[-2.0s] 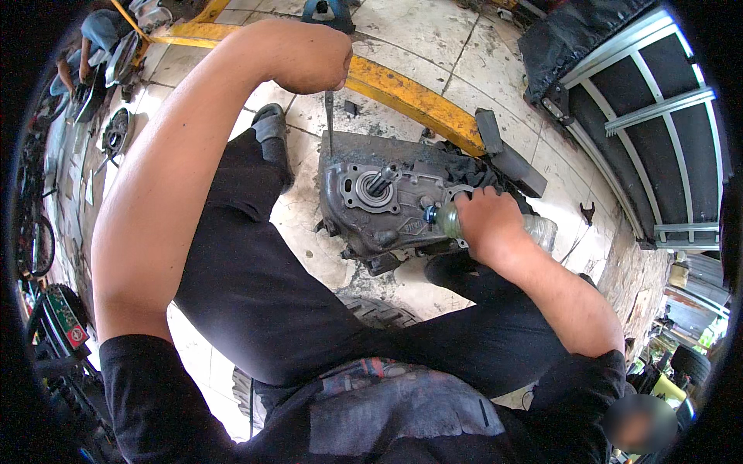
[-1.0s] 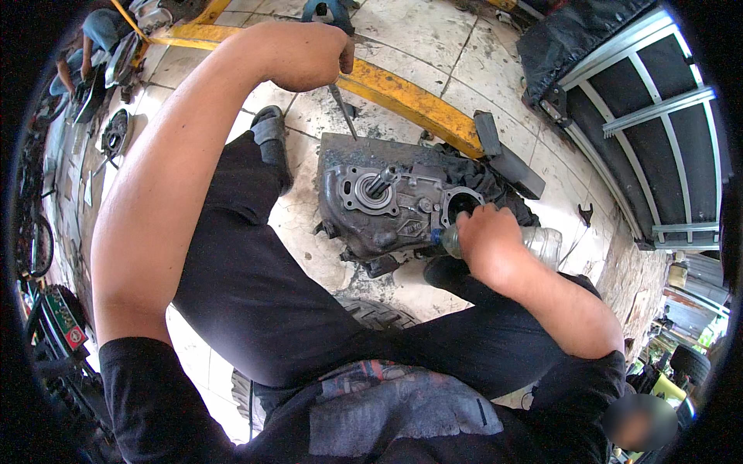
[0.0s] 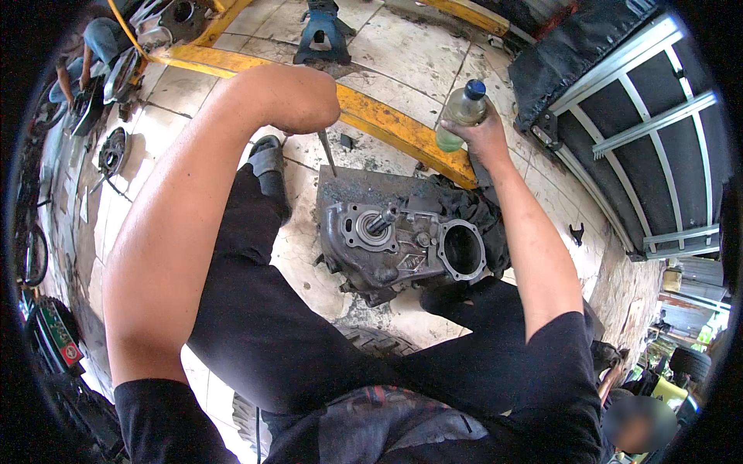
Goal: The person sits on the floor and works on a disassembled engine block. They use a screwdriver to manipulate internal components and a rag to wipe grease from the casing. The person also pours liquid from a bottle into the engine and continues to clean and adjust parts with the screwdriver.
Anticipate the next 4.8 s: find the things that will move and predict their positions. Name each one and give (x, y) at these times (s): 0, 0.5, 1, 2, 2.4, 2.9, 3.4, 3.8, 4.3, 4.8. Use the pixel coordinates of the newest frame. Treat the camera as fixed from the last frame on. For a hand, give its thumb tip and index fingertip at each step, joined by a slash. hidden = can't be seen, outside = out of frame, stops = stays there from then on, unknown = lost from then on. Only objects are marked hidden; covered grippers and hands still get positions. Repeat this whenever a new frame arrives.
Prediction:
long screwdriver: (325, 145) (320, 147) (324, 143) (311, 156) (337, 136) (324, 122) (312, 130) (329, 132) stops
dark greasy rag: (483, 218) (483, 218) (485, 225) (493, 253) (476, 263) (486, 247) (495, 235) (460, 239) stops
left hand: (321, 116)/(308, 116) (315, 116)/(299, 120) (322, 121)/(309, 117) (305, 132)/(293, 134) (335, 115)/(324, 111) (318, 101)/(307, 97) (305, 99)/(294, 105) (315, 102)/(311, 107) (312, 100)/(314, 105) (321, 104)/(318, 109)
right hand: (444, 127)/(464, 100) (446, 139)/(468, 113) (501, 233)/(508, 245) (511, 254)/(511, 258) (493, 233)/(496, 232) (503, 227)/(508, 224) (522, 214)/(511, 211) (419, 259)/(416, 228) (414, 257)/(408, 222) (412, 268)/(404, 233)

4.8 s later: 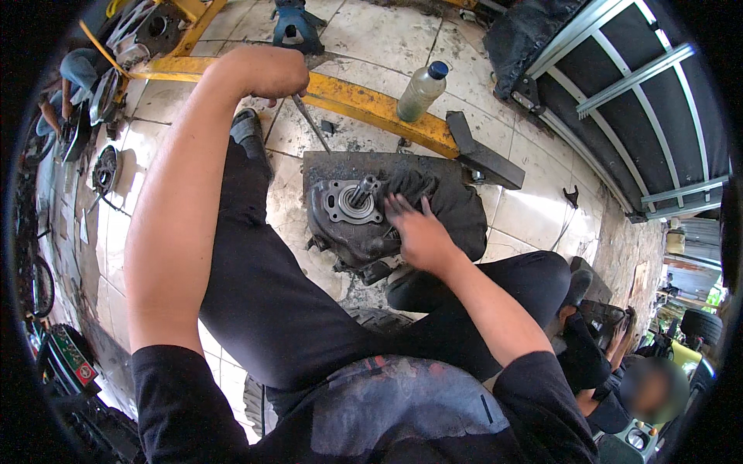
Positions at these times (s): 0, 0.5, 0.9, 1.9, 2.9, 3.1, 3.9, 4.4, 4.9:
left hand: (294, 89)/(293, 94) (292, 89)/(293, 93) (297, 89)/(296, 93) (296, 89)/(293, 92) (275, 90)/(276, 93) (276, 90)/(274, 95) (280, 93)/(277, 93) (282, 96)/(276, 96) (287, 94)/(278, 98)
right hand: (403, 242)/(391, 207) (414, 249)/(394, 221) (409, 250)/(392, 218) (401, 233)/(391, 203) (404, 217)/(407, 205) (428, 225)/(428, 221) (463, 207)/(458, 197) (425, 223)/(421, 209) (411, 240)/(414, 212)

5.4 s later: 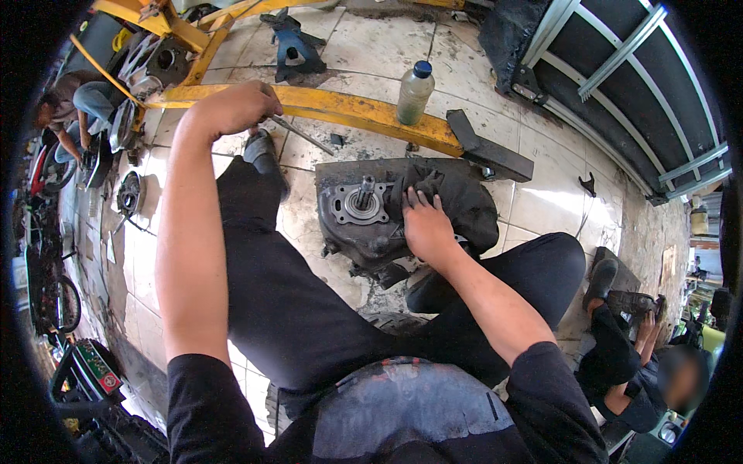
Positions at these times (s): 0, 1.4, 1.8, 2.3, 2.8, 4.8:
long screwdriver: (296, 131) (288, 140) (299, 139) (299, 142) (301, 147) (295, 151)
dark greasy rag: (453, 203) (436, 196) (449, 197) (457, 205) (456, 199) (457, 206)
left hand: (274, 110)/(272, 116) (266, 115)/(267, 115) (270, 111)/(268, 116) (272, 120)/(274, 125) (273, 123)/(275, 128) (273, 127)/(275, 131)
right hand: (410, 220)/(409, 203) (435, 250)/(416, 243) (410, 222)/(407, 213) (412, 221)/(410, 216) (399, 222)/(398, 220) (430, 249)/(428, 221)

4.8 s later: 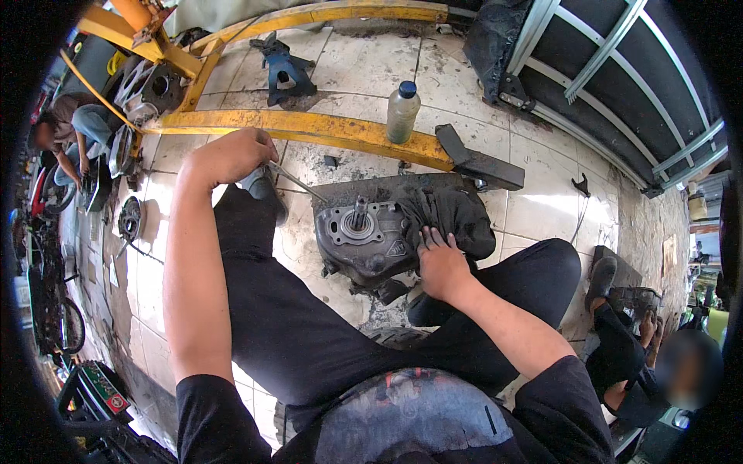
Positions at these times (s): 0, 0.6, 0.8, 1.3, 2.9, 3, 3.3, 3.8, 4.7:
right hand: (427, 264)/(423, 237) (410, 247)/(411, 225) (403, 238)/(402, 215) (407, 251)/(411, 222) (416, 253)/(421, 237) (425, 235)/(431, 234) (436, 223)/(438, 223) (402, 262)/(402, 235) (419, 281)/(403, 265)

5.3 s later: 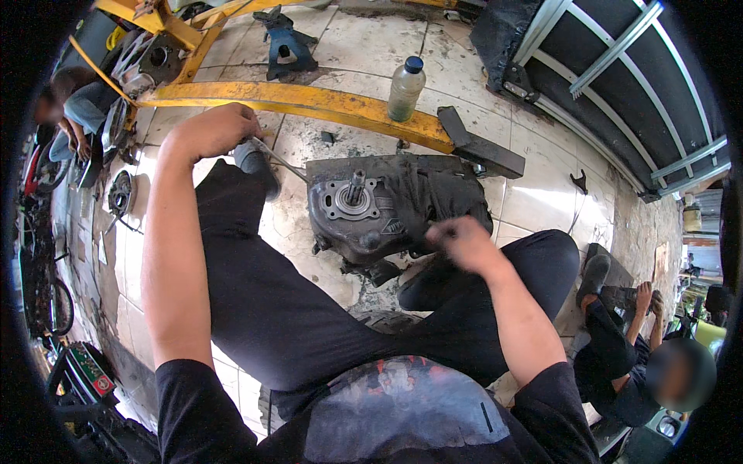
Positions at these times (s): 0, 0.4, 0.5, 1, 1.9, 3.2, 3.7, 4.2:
long screwdriver: (276, 157) (288, 149) (292, 148) (301, 146) (295, 151) (291, 147) (291, 153) (284, 128)
dark greasy rag: (437, 196) (448, 194) (452, 201) (450, 204) (454, 194) (453, 195) (449, 197) (454, 204)
left hand: (257, 130)/(254, 135) (266, 124)/(265, 128) (271, 123)/(273, 127) (282, 122)/(283, 126) (280, 127)/(275, 130) (274, 125)/(272, 128) (274, 130)/(270, 129) (258, 109)/(261, 113)
right hand: (437, 232)/(435, 228) (451, 220)/(454, 209) (431, 246)/(429, 222) (416, 254)/(418, 232) (431, 221)/(428, 208) (428, 204)/(426, 183) (400, 210)/(408, 198) (409, 237)/(412, 224)

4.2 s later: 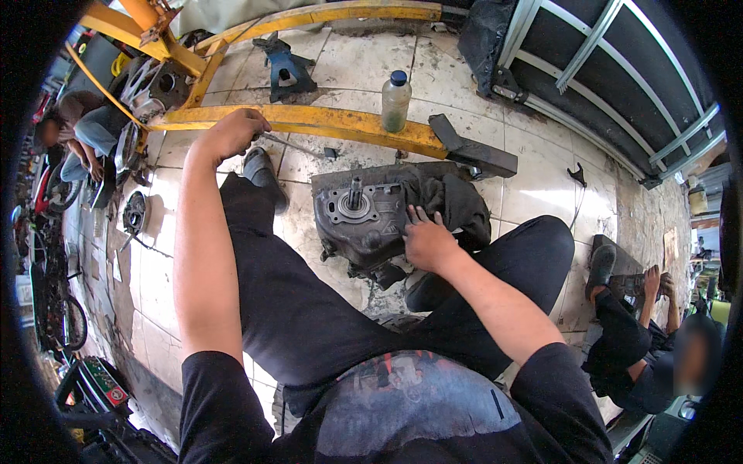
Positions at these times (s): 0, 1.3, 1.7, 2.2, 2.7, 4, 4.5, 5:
long screwdriver: (287, 144) (302, 158) (321, 152) (301, 182) (306, 172) (316, 161) (311, 165) (303, 166)
dark greasy rag: (448, 204) (437, 198) (449, 202) (441, 199) (432, 189) (435, 192) (435, 196) (438, 199)
left hand: (263, 128)/(266, 132) (288, 139)/(288, 145) (296, 128)/(297, 134) (268, 165)/(277, 171) (275, 150)/(279, 161) (282, 143)/(287, 155) (278, 149)/(284, 159) (270, 152)/(276, 160)
right hand: (408, 238)/(410, 227) (415, 257)/(409, 214) (414, 256)/(411, 215) (401, 222)/(406, 207) (364, 194)/(368, 185) (385, 184)/(389, 183) (365, 189)/(370, 184) (363, 189)/(366, 184)

